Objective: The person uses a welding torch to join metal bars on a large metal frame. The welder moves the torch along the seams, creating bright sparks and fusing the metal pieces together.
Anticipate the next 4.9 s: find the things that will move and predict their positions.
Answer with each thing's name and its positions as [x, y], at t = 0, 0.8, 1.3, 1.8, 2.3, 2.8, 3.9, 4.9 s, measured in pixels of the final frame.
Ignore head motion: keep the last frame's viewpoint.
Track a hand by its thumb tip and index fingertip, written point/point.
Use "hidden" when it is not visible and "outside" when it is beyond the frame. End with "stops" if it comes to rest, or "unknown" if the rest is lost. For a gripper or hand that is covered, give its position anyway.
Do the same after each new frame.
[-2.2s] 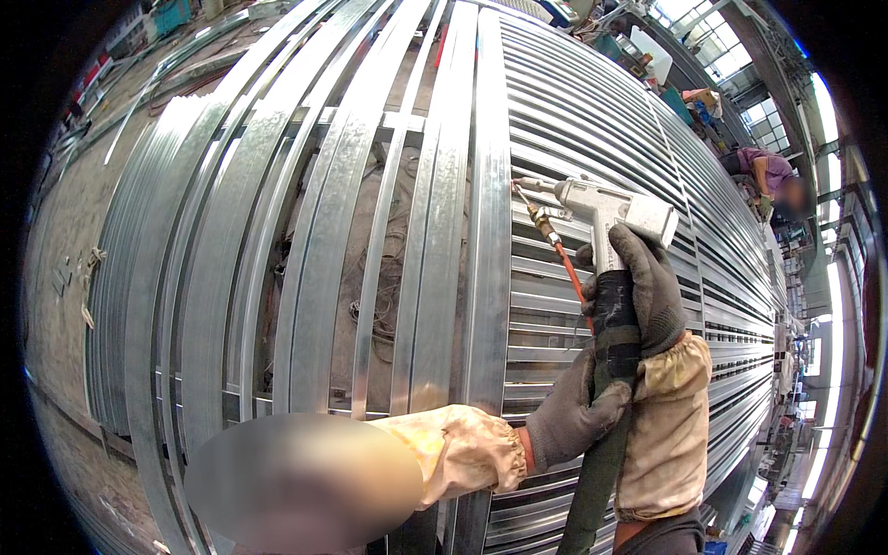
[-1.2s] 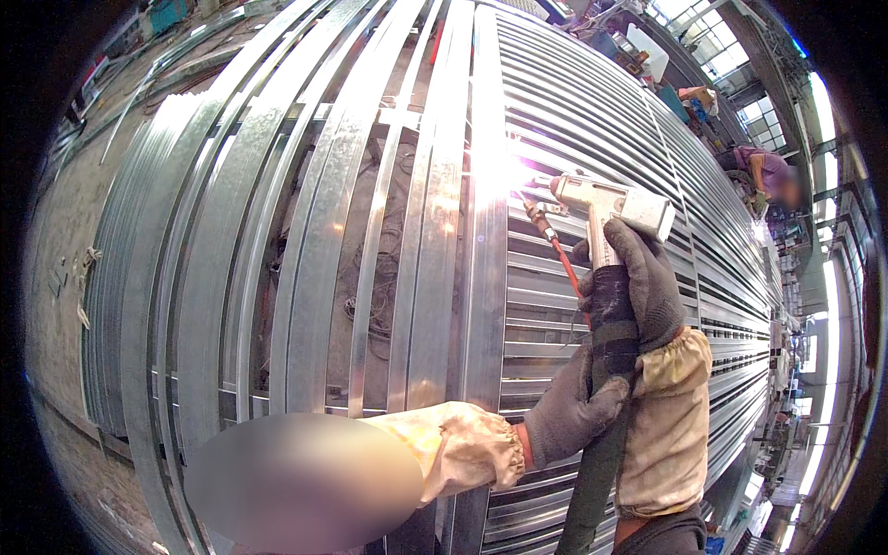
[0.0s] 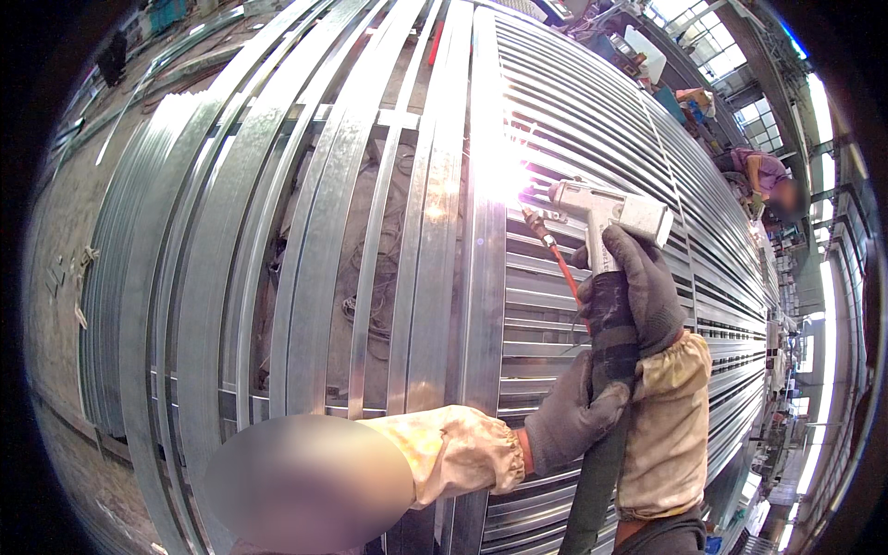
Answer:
silver handheld laser welding torch: [601, 230] [602, 239] [602, 242] [612, 246] [615, 277] [596, 284] stops
left hand: [623, 390]/[621, 370] [624, 395]/[626, 370] [625, 399]/[624, 369] [624, 404]/[622, 366] [615, 442]/[613, 395] [596, 445]/[600, 404] [598, 444]/[602, 405] [601, 443]/[606, 399]
right hand: [610, 229]/[594, 232] [612, 235]/[596, 239] [613, 239]/[594, 239] [627, 242]/[607, 246] [630, 280]/[605, 281] [605, 286]/[589, 284] [614, 285]/[591, 285] [614, 285]/[592, 286]

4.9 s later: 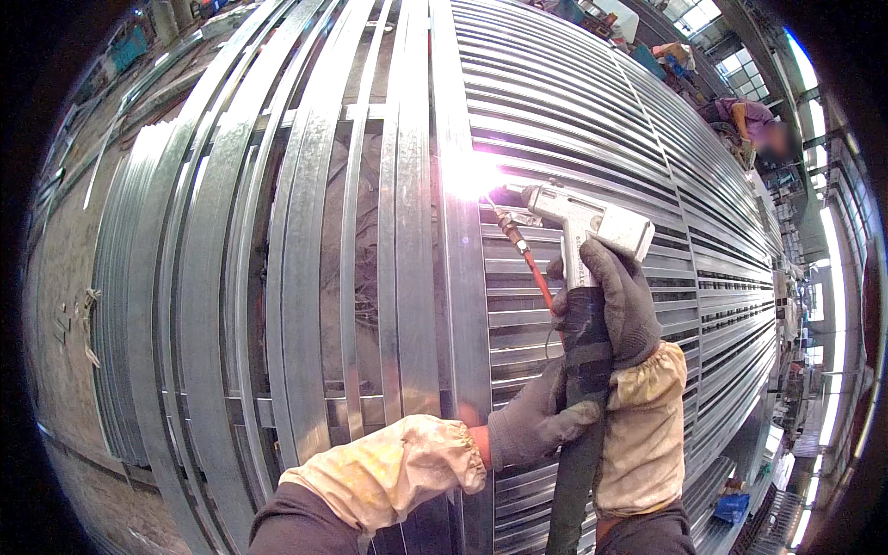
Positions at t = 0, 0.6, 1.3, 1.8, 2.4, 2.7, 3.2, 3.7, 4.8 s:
silver handheld laser welding torch: [579, 244] [578, 246] [580, 250] [580, 254] [588, 258] [584, 264] [587, 284] stops
left hand: [596, 408]/[600, 362] [600, 409]/[601, 366] [599, 418]/[603, 368] [600, 422]/[603, 376] [593, 427]/[597, 377] [591, 429]/[592, 380] [593, 454]/[600, 402] [596, 450]/[602, 397] [596, 454]/[603, 394]
right hand: [588, 242]/[568, 246] [588, 246]/[569, 247] [590, 251]/[571, 252] [591, 254]/[570, 257] [602, 259]/[580, 257] [599, 268]/[581, 262] [602, 287]/[580, 280] stops

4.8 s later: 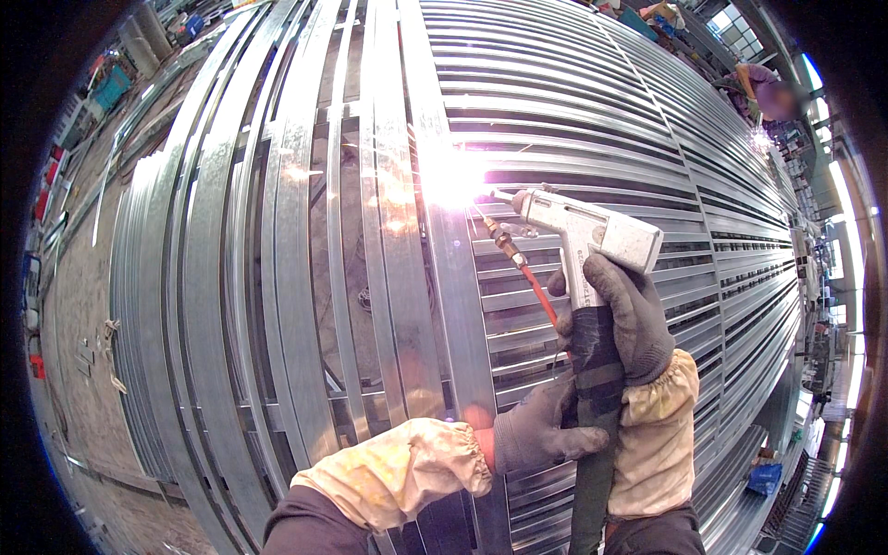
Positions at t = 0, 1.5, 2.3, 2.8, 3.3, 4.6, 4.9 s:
silver handheld laser welding torch: [580, 258] [590, 283] [587, 282] [587, 285] [587, 286] [589, 298] [600, 301]
left hand: [605, 442]/[614, 374] [606, 463]/[619, 399] [608, 462]/[618, 396] [608, 464]/[617, 395] [607, 467]/[615, 391] [608, 479]/[623, 415] [608, 483]/[627, 418]
right hand: [590, 258]/[568, 257] [603, 286]/[581, 281] [598, 282]/[577, 281] [598, 287]/[578, 281] [597, 288]/[578, 283] [598, 301]/[578, 296] [609, 308]/[593, 294]

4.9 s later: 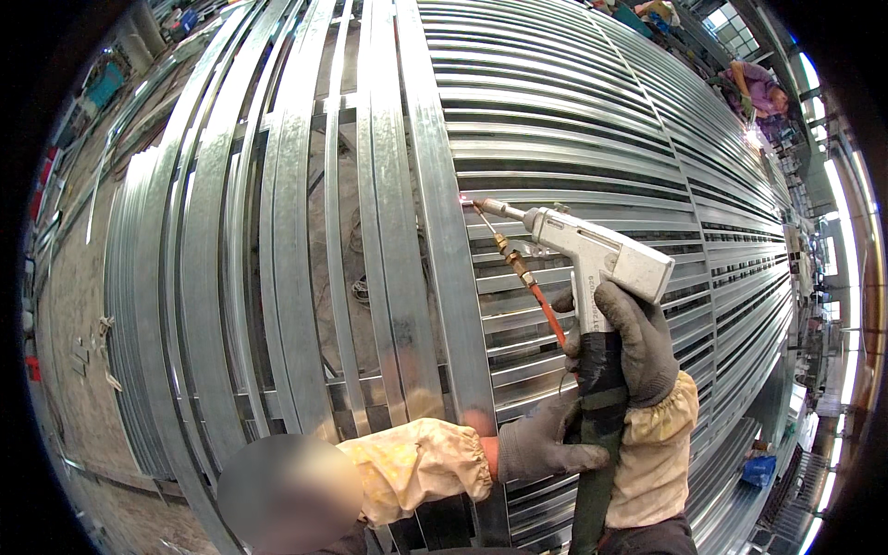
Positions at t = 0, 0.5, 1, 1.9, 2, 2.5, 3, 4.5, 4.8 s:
silver handheld laser welding torch: [591, 282] [588, 310] [594, 333] [596, 347] [596, 347] [596, 350] [595, 352] [594, 319] [590, 316]
left hand: [604, 460]/[620, 398] [591, 474]/[603, 426] [582, 459]/[597, 392] [583, 474]/[605, 409] [584, 473]/[607, 408] [581, 474]/[605, 408] [580, 474]/[603, 405] [582, 462]/[594, 424] [582, 459]/[596, 418]
right hand: [601, 286]/[584, 276] [606, 315]/[581, 315] [606, 345]/[590, 325] [605, 358]/[588, 342] [605, 358]/[586, 343] [603, 360]/[587, 351] [605, 363]/[587, 349] [604, 325]/[587, 309] [602, 323]/[582, 307]

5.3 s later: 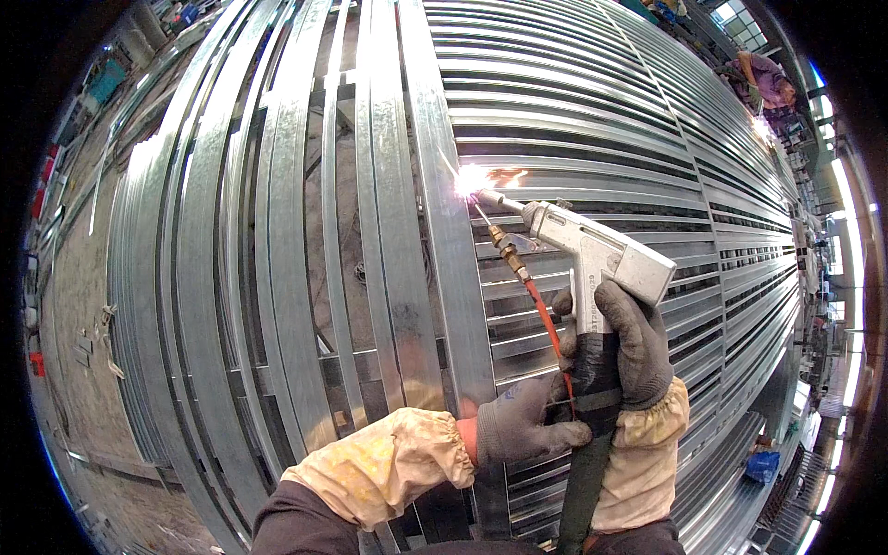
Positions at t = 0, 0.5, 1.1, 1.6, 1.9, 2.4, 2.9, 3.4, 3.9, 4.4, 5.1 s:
silver handheld laser welding torch: [592, 280] [592, 284] [590, 285] [589, 286] [589, 288] [589, 291] [588, 294] [589, 297] [590, 301] [612, 340] [603, 351]
left hand: [587, 436]/[599, 394] [585, 440]/[600, 393] [584, 441]/[597, 398] [584, 442]/[606, 397] [584, 444]/[605, 402] [583, 449]/[602, 404] [583, 452]/[599, 407] [581, 452]/[597, 412] [578, 454]/[592, 417] [577, 479]/[587, 453] [567, 475]/[589, 440]
right hand: [604, 283]/[581, 277] [603, 286]/[579, 280] [597, 288]/[579, 282] [598, 290]/[579, 280] [596, 290]/[576, 286] [598, 295]/[577, 289] [597, 300]/[578, 294] [598, 303]/[578, 297] [599, 306]/[582, 293] [625, 355]/[601, 338] [611, 367]/[592, 350]

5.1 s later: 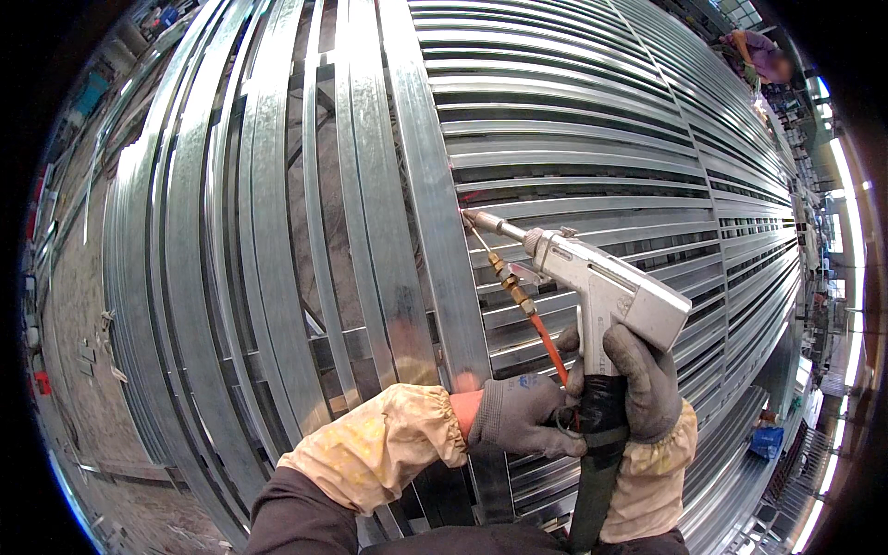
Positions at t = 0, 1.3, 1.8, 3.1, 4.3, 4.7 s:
silver handheld laser welding torch: [599, 318] [597, 320] [597, 325] [597, 338] [603, 359] [602, 360]
left hand: [567, 451]/[589, 413] [579, 449]/[591, 424] [573, 456]/[586, 427] [563, 465]/[589, 424] [581, 474]/[585, 452] [579, 475]/[582, 456]
right hand: [608, 333]/[587, 316] [604, 338]/[586, 319] [602, 345]/[589, 322] [605, 359]/[591, 341] [611, 380]/[595, 348] [615, 374]/[595, 354]

